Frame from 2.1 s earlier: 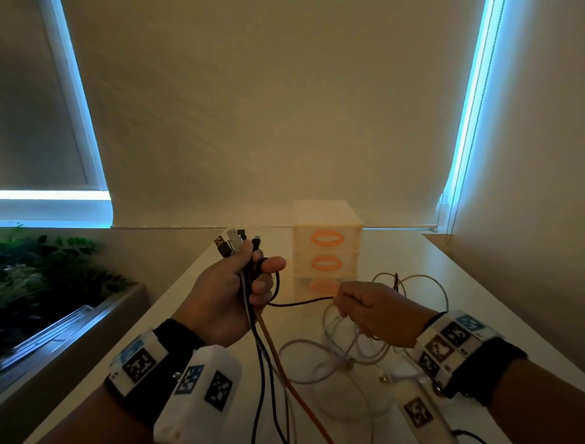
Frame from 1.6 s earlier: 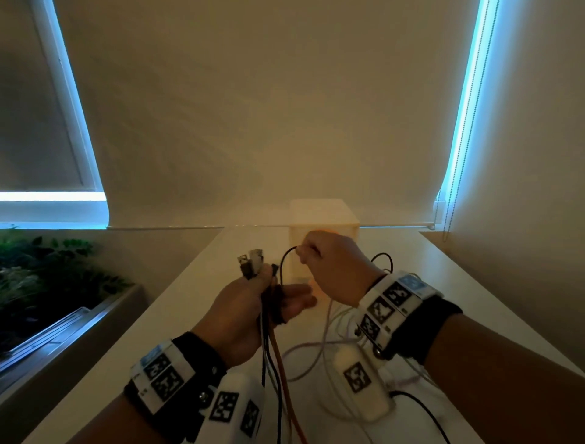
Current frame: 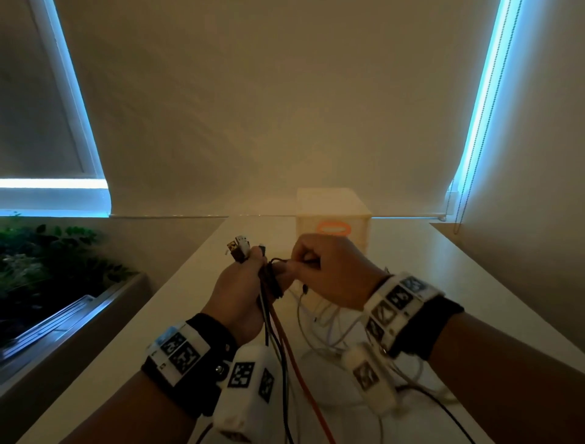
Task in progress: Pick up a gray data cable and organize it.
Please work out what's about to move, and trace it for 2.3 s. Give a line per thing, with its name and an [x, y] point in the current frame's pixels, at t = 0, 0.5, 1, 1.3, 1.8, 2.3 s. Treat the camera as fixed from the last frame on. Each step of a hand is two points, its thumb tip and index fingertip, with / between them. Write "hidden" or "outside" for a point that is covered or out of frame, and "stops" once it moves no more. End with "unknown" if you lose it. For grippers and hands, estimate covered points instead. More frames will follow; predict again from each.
bundle of black, orange and white cables: [269, 302] [275, 288] [257, 288] [267, 287] [264, 285] [272, 297]
left hand: [257, 247]/[272, 254] [255, 233]/[274, 242] [239, 218]/[250, 234] [254, 218]/[262, 235] [257, 211]/[272, 232] [270, 230]/[286, 236]
right hand: [288, 264]/[296, 267] [309, 295]/[312, 311] [323, 280]/[326, 295] [305, 287]/[296, 288] [296, 261]/[311, 276] [300, 240]/[308, 249]

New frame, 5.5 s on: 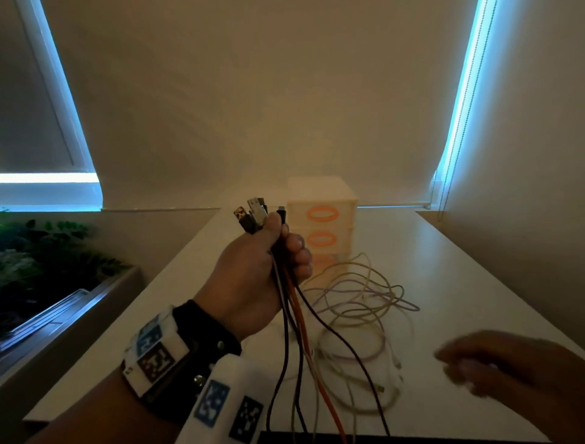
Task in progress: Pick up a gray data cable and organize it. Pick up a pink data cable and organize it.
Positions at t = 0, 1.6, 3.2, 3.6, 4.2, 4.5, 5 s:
light gray data cable: [334, 366] [334, 366] [334, 366] [334, 366] [334, 366] [285, 339] [298, 325]

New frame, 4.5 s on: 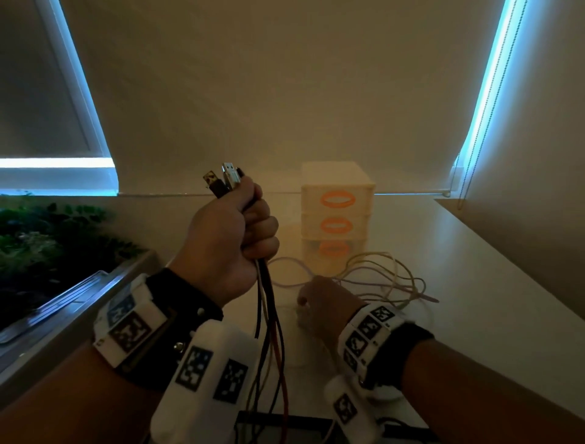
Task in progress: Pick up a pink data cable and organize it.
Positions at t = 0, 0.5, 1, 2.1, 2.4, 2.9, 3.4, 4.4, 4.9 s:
bundle of black, orange and white cables: [265, 279] [262, 278] [276, 274] [277, 267] [275, 256] [272, 248] [284, 249] [269, 245] [290, 253]
light gray data cable: [297, 325] [309, 310] [309, 223] [307, 220] [310, 223] [310, 225] [311, 225] [320, 233] [318, 221]
left hand: [249, 178]/[257, 196] [251, 183]/[257, 199] [265, 186]/[273, 203] [280, 176]/[292, 204] [261, 162]/[276, 184] [257, 163]/[278, 184] [301, 179]/[301, 213] [259, 162]/[268, 188] [296, 186]/[320, 210]
right hand: [298, 316]/[301, 309] [321, 275]/[327, 274] [325, 224]/[323, 221] [311, 240]/[298, 266] [319, 246]/[301, 268] [324, 264]/[308, 285] [327, 185]/[337, 200] [364, 243]/[364, 259] [311, 181]/[313, 197]

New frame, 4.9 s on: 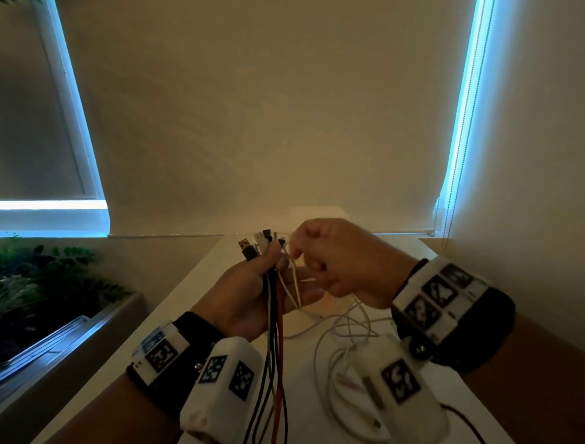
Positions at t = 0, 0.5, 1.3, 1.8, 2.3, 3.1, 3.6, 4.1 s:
bundle of black, orange and white cables: [274, 307] [262, 304] [271, 306] [277, 296] [300, 243] [299, 237] [301, 243] [292, 246]
light gray data cable: [292, 288] [280, 285] [279, 269] [290, 265] [317, 213] [316, 217] [309, 206] [303, 225]
left hand: [280, 240]/[303, 264] [241, 226]/[253, 254] [261, 229]/[272, 259] [261, 221]/[270, 248] [295, 173]/[304, 196] [301, 180]/[308, 200] [294, 180]/[304, 201] [271, 181]/[278, 194]
right hand: [293, 238]/[294, 255] [317, 314]/[318, 336] [289, 269]/[293, 289] [321, 286]/[320, 304] [344, 207]/[338, 223] [361, 194]/[354, 195] [316, 206]/[314, 225] [346, 279]/[349, 298]

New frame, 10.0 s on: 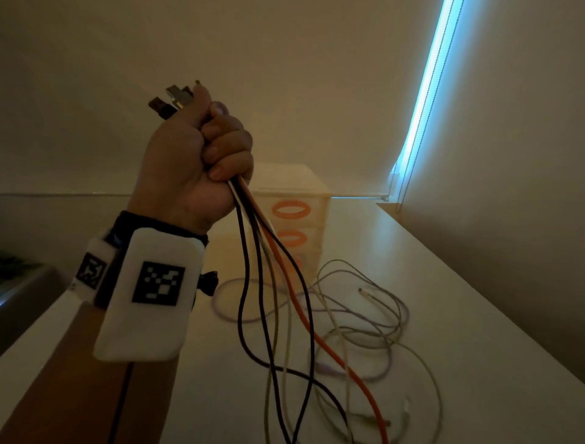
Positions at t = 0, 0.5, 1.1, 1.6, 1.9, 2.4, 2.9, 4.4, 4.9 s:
bundle of black, orange and white cables: hidden hidden hidden [280, 244] [288, 252] [306, 260] [316, 261] [296, 246] [286, 233]
light gray data cable: hidden hidden hidden [314, 340] [320, 339] [326, 335] hidden hidden hidden
pale pink data cable: [366, 307] [366, 307] [366, 307] [355, 305] [358, 297] [391, 260] [367, 272] [389, 226] [308, 204]

